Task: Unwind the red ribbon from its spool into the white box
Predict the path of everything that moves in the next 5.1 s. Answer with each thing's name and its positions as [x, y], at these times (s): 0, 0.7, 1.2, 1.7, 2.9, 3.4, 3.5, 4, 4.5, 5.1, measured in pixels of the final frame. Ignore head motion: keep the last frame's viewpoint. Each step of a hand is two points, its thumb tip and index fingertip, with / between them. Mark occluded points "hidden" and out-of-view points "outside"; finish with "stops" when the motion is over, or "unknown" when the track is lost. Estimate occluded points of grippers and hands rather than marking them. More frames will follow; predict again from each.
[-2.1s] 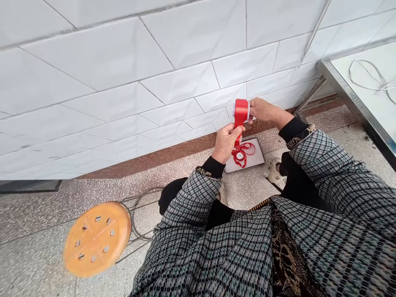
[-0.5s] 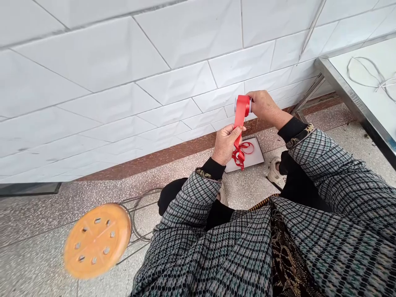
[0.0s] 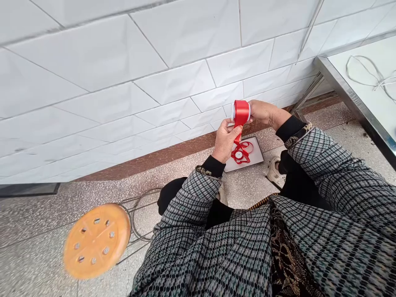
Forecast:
white spool wound with red ribbon: [242, 111] [238, 110] [241, 104] [240, 106] [234, 114] [241, 103] [241, 106] [239, 113] [236, 114] [241, 106]
loose length of red ribbon: [238, 142] [237, 142] [238, 140] [238, 143] [232, 149] [235, 145] [236, 146] [235, 147] [232, 150] [236, 146]
left hand: [245, 125]/[237, 120] [242, 121]/[237, 119] [242, 121]/[240, 131] [244, 121]/[242, 130] [239, 118]/[233, 121] [242, 122]/[237, 130] [243, 122]/[238, 130] [245, 122]/[235, 115] [242, 120]/[236, 122] [242, 119]/[241, 128]
right hand: [234, 119]/[243, 117] [240, 106]/[237, 108] [247, 99]/[243, 100] [240, 105]/[239, 110] [236, 111]/[234, 112] [242, 106]/[241, 112] [239, 108]/[240, 115] [226, 118]/[240, 123] [236, 115]/[236, 114] [247, 102]/[245, 104]

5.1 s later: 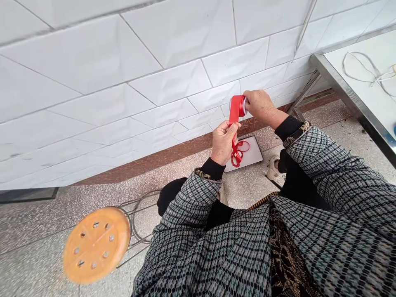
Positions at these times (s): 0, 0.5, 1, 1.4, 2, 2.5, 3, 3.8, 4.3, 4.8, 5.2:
white spool wound with red ribbon: [238, 106] [238, 108] [237, 115] [231, 114] [241, 105] [241, 110] [238, 117] [238, 105] [239, 103] [237, 114] [233, 114]
loose length of red ribbon: [234, 145] [235, 145] [232, 148] [227, 149] [235, 144] [235, 145] [233, 148] [233, 148] [235, 145] [234, 146] [230, 146]
left hand: [240, 118]/[238, 128] [243, 119]/[238, 128] [244, 125]/[236, 113] [237, 122]/[232, 116] [242, 124]/[241, 128] [242, 122]/[238, 128] [245, 128]/[235, 110] [241, 119]/[239, 128] [243, 121]/[241, 129] [243, 125]/[234, 109] [238, 122]/[233, 121]
right hand: [244, 101]/[243, 103] [230, 111]/[237, 115] [225, 125]/[234, 124] [227, 122]/[231, 125] [240, 106]/[239, 112] [234, 115]/[240, 118] [227, 125]/[238, 128] [244, 101]/[242, 103] [241, 105]/[240, 112] [226, 122]/[241, 125] [235, 115]/[235, 116]

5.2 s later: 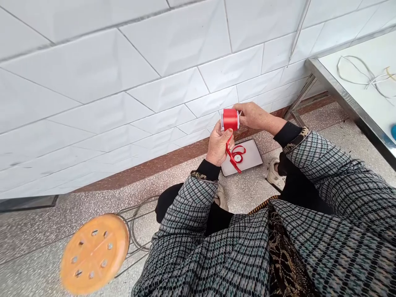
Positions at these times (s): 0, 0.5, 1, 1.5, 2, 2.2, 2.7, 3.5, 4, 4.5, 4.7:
white spool wound with red ribbon: [230, 119] [237, 110] [236, 116] [231, 119] [238, 113] [239, 111] [239, 107] [239, 118] [237, 123] [236, 121] [241, 108]
left hand: [235, 127]/[231, 125] [239, 123]/[239, 134] [240, 127]/[232, 126] [236, 128]/[231, 126] [241, 122]/[238, 133] [243, 124]/[240, 134] [243, 127]/[239, 136] [242, 128]/[236, 128] [241, 134]/[236, 121] [240, 127]/[235, 130] [240, 124]/[238, 132]
right hand: [233, 119]/[233, 121] [242, 108]/[239, 112] [224, 123]/[238, 126] [232, 125]/[234, 127] [244, 108]/[241, 108] [244, 106]/[241, 107] [250, 101]/[241, 101] [232, 124]/[239, 124] [227, 134]/[233, 137] [239, 116]/[235, 112] [248, 107]/[244, 106]

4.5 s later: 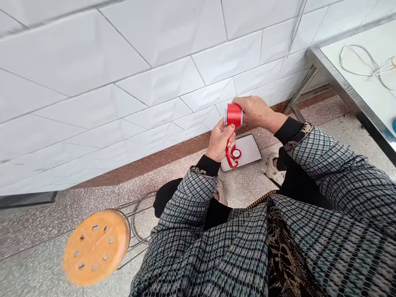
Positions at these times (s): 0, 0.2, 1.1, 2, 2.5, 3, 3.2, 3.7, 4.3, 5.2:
white spool wound with red ribbon: [234, 115] [239, 102] [237, 114] [237, 102] [237, 102] [235, 113] [233, 114] [233, 115] [240, 103] [237, 115]
left hand: [237, 121]/[233, 124] [238, 118]/[236, 126] [243, 125]/[233, 109] [238, 116]/[236, 127] [239, 120]/[239, 127] [240, 124]/[231, 111] [238, 126]/[229, 106] [238, 124]/[233, 117] [242, 123]/[238, 128] [242, 126]/[233, 109]
right hand: [236, 109]/[232, 106] [246, 100]/[242, 100] [222, 122]/[237, 126] [242, 99]/[241, 100] [241, 101]/[239, 108] [222, 115]/[238, 123] [223, 123]/[238, 128] [233, 113]/[230, 111] [243, 100]/[239, 105] [223, 124]/[235, 128]

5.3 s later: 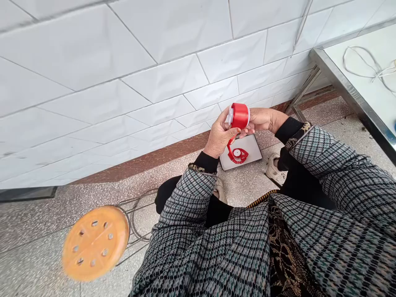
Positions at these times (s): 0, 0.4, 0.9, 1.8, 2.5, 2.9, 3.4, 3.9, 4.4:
white spool wound with red ribbon: [239, 116] [235, 114] [242, 99] [241, 109] [235, 111] [239, 104] [242, 101] [246, 92] [244, 97]
loose length of red ribbon: [230, 147] [230, 148] [236, 142] [236, 144] [233, 146] [236, 142] [235, 142] [236, 139] [228, 139]
left hand: [245, 126]/[236, 108] [239, 121]/[236, 116] [243, 120]/[243, 126] [243, 121]/[240, 130] [236, 124]/[233, 107] [238, 113]/[236, 114] [243, 121]/[240, 127] [244, 127]/[243, 132] [231, 128]/[234, 133]
right hand: [225, 124]/[237, 129] [239, 110]/[237, 109] [242, 97]/[241, 103] [227, 114]/[241, 121] [230, 115]/[233, 117] [244, 99]/[239, 99] [230, 105]/[236, 110] [250, 89]/[248, 93] [248, 96]/[245, 99]

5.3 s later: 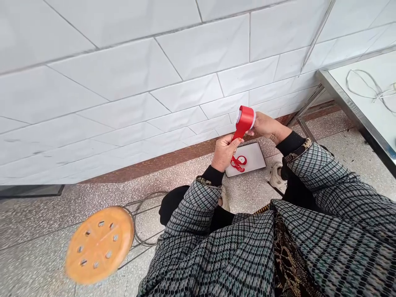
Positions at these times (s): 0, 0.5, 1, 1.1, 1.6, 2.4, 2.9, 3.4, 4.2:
white spool wound with red ribbon: [246, 117] [240, 133] [237, 129] [241, 128] [249, 116] [248, 127] [245, 135] [241, 128] [249, 115]
left hand: [243, 136]/[241, 142] [242, 149]/[237, 123] [237, 137]/[236, 133] [242, 137]/[240, 133] [246, 138]/[248, 142] [247, 139]/[241, 140] [249, 152]/[244, 134] [244, 137]/[238, 136] [245, 136]/[248, 142]
right hand: [235, 120]/[245, 128] [231, 143]/[242, 146] [240, 127]/[235, 121] [244, 124]/[239, 120] [254, 116]/[249, 117] [242, 135]/[246, 137] [235, 145]/[241, 147] [246, 123]/[243, 122] [237, 120]/[250, 126]

